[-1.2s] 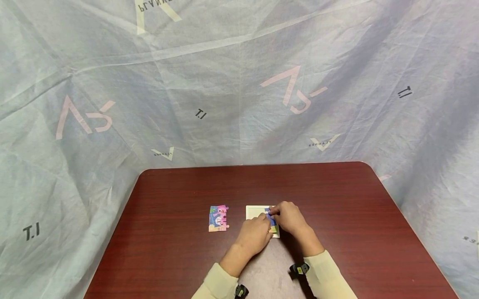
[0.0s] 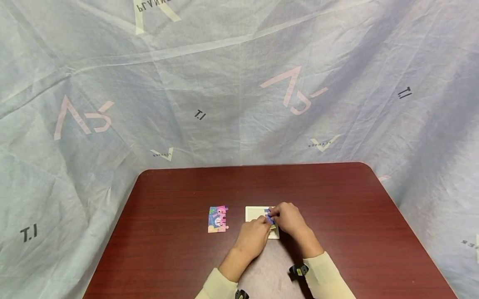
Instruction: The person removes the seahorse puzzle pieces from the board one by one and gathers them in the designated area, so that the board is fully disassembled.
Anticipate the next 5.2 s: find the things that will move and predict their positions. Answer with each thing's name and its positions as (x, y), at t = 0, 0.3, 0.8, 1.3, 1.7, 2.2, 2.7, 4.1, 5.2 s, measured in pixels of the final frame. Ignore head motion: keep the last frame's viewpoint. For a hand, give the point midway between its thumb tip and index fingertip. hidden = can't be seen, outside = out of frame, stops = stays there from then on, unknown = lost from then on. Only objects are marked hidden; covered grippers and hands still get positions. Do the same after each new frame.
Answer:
blue and yellow puzzle piece: (273, 229) (273, 229) (272, 228) (272, 228) (271, 228) (268, 228) (265, 229) (252, 229) (238, 226)
left hand: (272, 229) (272, 229) (270, 231) (269, 232) (270, 231) (269, 227) (267, 230) (253, 231) (240, 227)

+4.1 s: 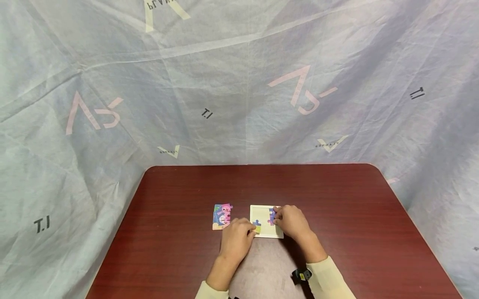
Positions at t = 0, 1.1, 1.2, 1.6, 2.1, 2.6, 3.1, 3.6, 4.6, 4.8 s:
blue and yellow puzzle piece: (257, 228) (243, 224) (241, 224) (234, 224) stops
left hand: (258, 230) (244, 226) (242, 223) (235, 221) (236, 222) (236, 222) (236, 222) (247, 224) (272, 224) (272, 223)

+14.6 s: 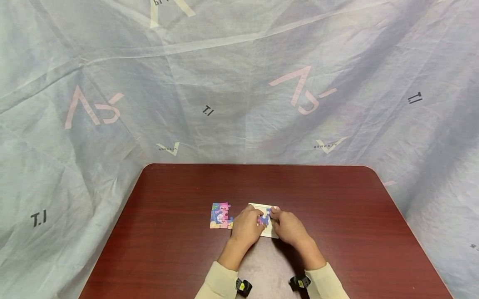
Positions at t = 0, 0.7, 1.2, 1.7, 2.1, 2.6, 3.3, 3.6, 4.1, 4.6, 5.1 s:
blue and pink puzzle piece: (263, 221) (260, 220) (257, 219) (254, 217) (248, 216) (242, 214) (235, 212) stops
left hand: (266, 220) (263, 221) (260, 219) (257, 217) (252, 217) (246, 213) (238, 213) (236, 213) (235, 212) (234, 213) (242, 216)

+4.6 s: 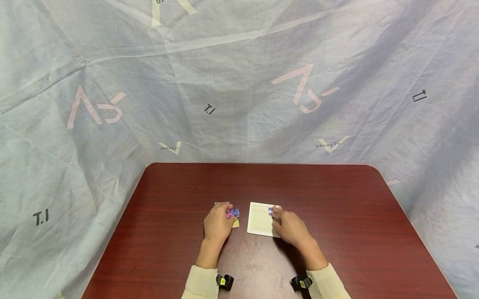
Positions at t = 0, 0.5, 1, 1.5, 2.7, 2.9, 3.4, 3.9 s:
blue and purple corner puzzle piece: (272, 211) (272, 211) (272, 211) (273, 213) (273, 216) (270, 218) (259, 211) (244, 207)
left hand: (236, 213) (244, 215) (261, 220) (271, 218) (276, 218) (273, 217) (263, 211) (249, 207)

